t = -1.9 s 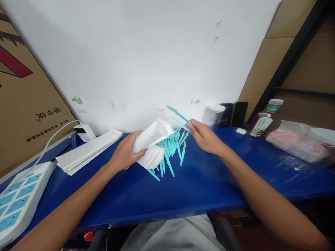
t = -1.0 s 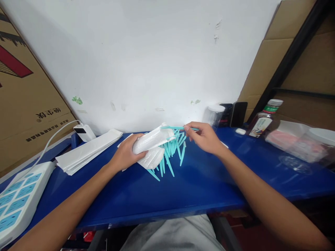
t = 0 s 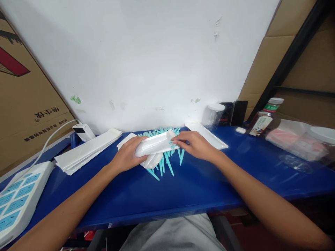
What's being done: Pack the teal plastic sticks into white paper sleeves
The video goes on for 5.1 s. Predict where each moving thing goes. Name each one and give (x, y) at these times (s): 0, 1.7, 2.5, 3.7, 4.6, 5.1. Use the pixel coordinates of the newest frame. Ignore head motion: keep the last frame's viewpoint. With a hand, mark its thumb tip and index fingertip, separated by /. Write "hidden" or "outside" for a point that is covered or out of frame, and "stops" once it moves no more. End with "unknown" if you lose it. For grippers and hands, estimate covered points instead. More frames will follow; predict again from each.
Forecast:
white paper sleeve: (154, 145) (138, 127) (187, 118) (207, 129) stops
white paper sleeve: (149, 160) (149, 160) (149, 160) (142, 154) (142, 150) (144, 149)
bunch of teal plastic sticks: hidden hidden hidden (193, 150) (191, 149) (173, 142)
left hand: (147, 155)/(149, 139) (142, 142)/(130, 129) (148, 147)/(144, 138) (139, 169)/(142, 145) (142, 159)/(148, 138) (148, 156)/(149, 136)
right hand: (175, 142)/(171, 144) (175, 145)/(185, 148) (196, 120)/(193, 122) (188, 148)/(195, 151) (190, 153)/(200, 151) (178, 142)/(186, 148)

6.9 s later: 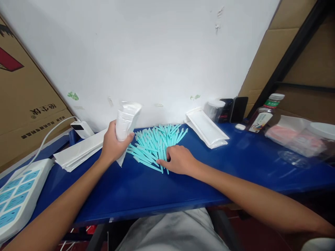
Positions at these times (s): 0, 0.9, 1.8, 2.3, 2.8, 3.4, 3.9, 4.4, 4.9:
white paper sleeve: (125, 128) (143, 139) (152, 148) (151, 145) (106, 125) (115, 125) (119, 125) (128, 128) (145, 140)
bunch of teal plastic sticks: hidden (181, 123) (172, 138) (167, 130) hidden hidden hidden hidden hidden
bunch of teal plastic sticks: hidden hidden hidden hidden (148, 164) (142, 167) (144, 169) (153, 161) (174, 126)
left hand: (133, 133)/(123, 123) (143, 146)/(143, 131) (149, 157)/(156, 140) (150, 152)/(153, 137) (119, 126)/(110, 119) (125, 130)/(113, 124) (128, 131)/(117, 124) (134, 134)/(125, 124) (145, 150)/(144, 132)
right hand: (158, 161)/(171, 162) (187, 126)/(189, 132) (174, 136)/(172, 140) (177, 133)/(169, 134) (177, 132)/(178, 140) (152, 169)/(154, 166) (154, 172)/(155, 168) (166, 161)/(166, 161) (182, 126)/(181, 129)

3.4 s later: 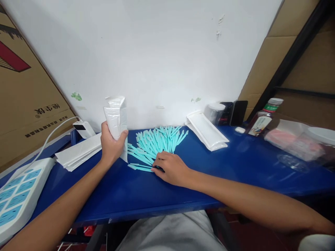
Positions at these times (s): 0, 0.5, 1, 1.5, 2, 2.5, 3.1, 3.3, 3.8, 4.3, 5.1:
white paper sleeve: (117, 125) (122, 126) (130, 129) (147, 141) (147, 141) (151, 146) (109, 123) (123, 127) (131, 128) (128, 128) (140, 131)
bunch of teal plastic sticks: (143, 168) (145, 170) (154, 162) (175, 128) (175, 135) hidden hidden hidden hidden hidden hidden
bunch of teal plastic sticks: hidden hidden hidden hidden hidden hidden hidden hidden (160, 159) (151, 160) (175, 122)
left hand: (127, 131)/(116, 125) (130, 132)/(120, 125) (136, 135)/(127, 125) (146, 151)/(146, 134) (145, 151)/(146, 134) (150, 155)/(153, 139) (117, 127)/(112, 121) (131, 132)/(124, 126) (137, 135)/(129, 127) (135, 133)/(127, 128) (144, 142)/(138, 129)
right hand: (152, 170)/(154, 167) (155, 173)/(156, 170) (166, 163)/(167, 163) (183, 128)/(182, 131) (186, 130)/(181, 131) (169, 142)/(164, 143) (155, 162)/(158, 156) (156, 162)/(159, 160) (168, 160)/(170, 160) (154, 162)/(157, 160) (184, 129)/(186, 134)

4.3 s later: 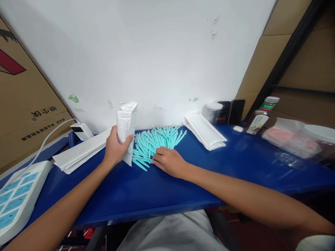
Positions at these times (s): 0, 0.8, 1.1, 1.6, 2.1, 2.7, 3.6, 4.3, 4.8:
white paper sleeve: (126, 129) (138, 132) (148, 141) (152, 146) (154, 149) (105, 124) (132, 131) (137, 132) (149, 142)
bunch of teal plastic sticks: (149, 160) (172, 122) (174, 126) (176, 140) hidden hidden hidden hidden hidden
teal plastic stick: hidden (187, 160) (187, 160) (187, 160) (187, 160) (187, 159) (187, 133) (186, 137) (179, 124)
left hand: (132, 134)/(125, 130) (142, 143)/(135, 129) (147, 151)/(145, 136) (147, 155)/(151, 140) (152, 158)/(155, 141) (118, 129)/(107, 124) (136, 138)/(127, 129) (139, 141)/(132, 131) (145, 151)/(144, 138)
right hand: (152, 163)/(155, 161) (181, 129)/(183, 134) (184, 127)/(187, 133) (179, 134)/(180, 140) (168, 142)/(166, 147) (190, 156)/(184, 154) (185, 134)/(187, 131) (187, 142)/(191, 144) (183, 129)/(183, 136)

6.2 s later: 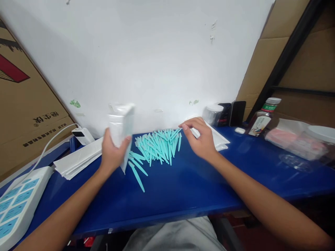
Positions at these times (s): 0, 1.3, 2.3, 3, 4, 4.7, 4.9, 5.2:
white paper sleeve: (121, 131) (149, 151) (151, 147) (118, 130) (143, 140) (149, 147) (153, 151) (153, 153)
bunch of teal plastic sticks: hidden (182, 134) (172, 139) hidden hidden hidden hidden hidden
bunch of teal plastic sticks: hidden hidden hidden (184, 144) (182, 135) (175, 140) (173, 147) hidden
left hand: (129, 137)/(121, 130) (146, 160)/(147, 146) (149, 155)/(148, 144) (128, 136)/(113, 129) (143, 150)/(141, 138) (146, 157)/(147, 144) (147, 160)/(151, 146) (150, 162)/(152, 146)
right hand: (183, 127)/(180, 130) (186, 136)/(191, 141) (177, 135)/(171, 134) (183, 144)/(187, 147) (182, 138)/(186, 139) (180, 143)/(182, 150) (176, 146)/(180, 154) (169, 148)/(172, 152)

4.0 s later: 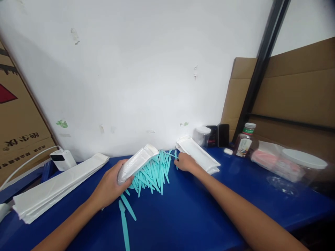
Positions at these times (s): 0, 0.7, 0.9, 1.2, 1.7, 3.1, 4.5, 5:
white paper sleeve: (134, 166) (140, 174) (143, 178) (144, 182) (129, 167) (146, 160) (199, 159) (201, 155)
white paper sleeve: (64, 184) (64, 184) (64, 184) (64, 184) (64, 184) (64, 184) (64, 184) (79, 176)
bunch of teal plastic sticks: (175, 158) (168, 165) (166, 173) hidden hidden hidden hidden hidden
left hand: (133, 176)/(131, 163) (135, 185)/(138, 169) (137, 189)/(142, 171) (139, 192)/(143, 172) (132, 175)/(128, 162) (144, 174)/(146, 165) (130, 176)/(131, 175) (98, 177)/(87, 166)
right hand: (175, 161)/(179, 162) (173, 168)/(175, 176) (169, 172)/(173, 180) (162, 175)/(164, 179) (168, 164)/(164, 157) (158, 172)/(150, 169) (183, 152)/(184, 153) (166, 169)/(178, 174)

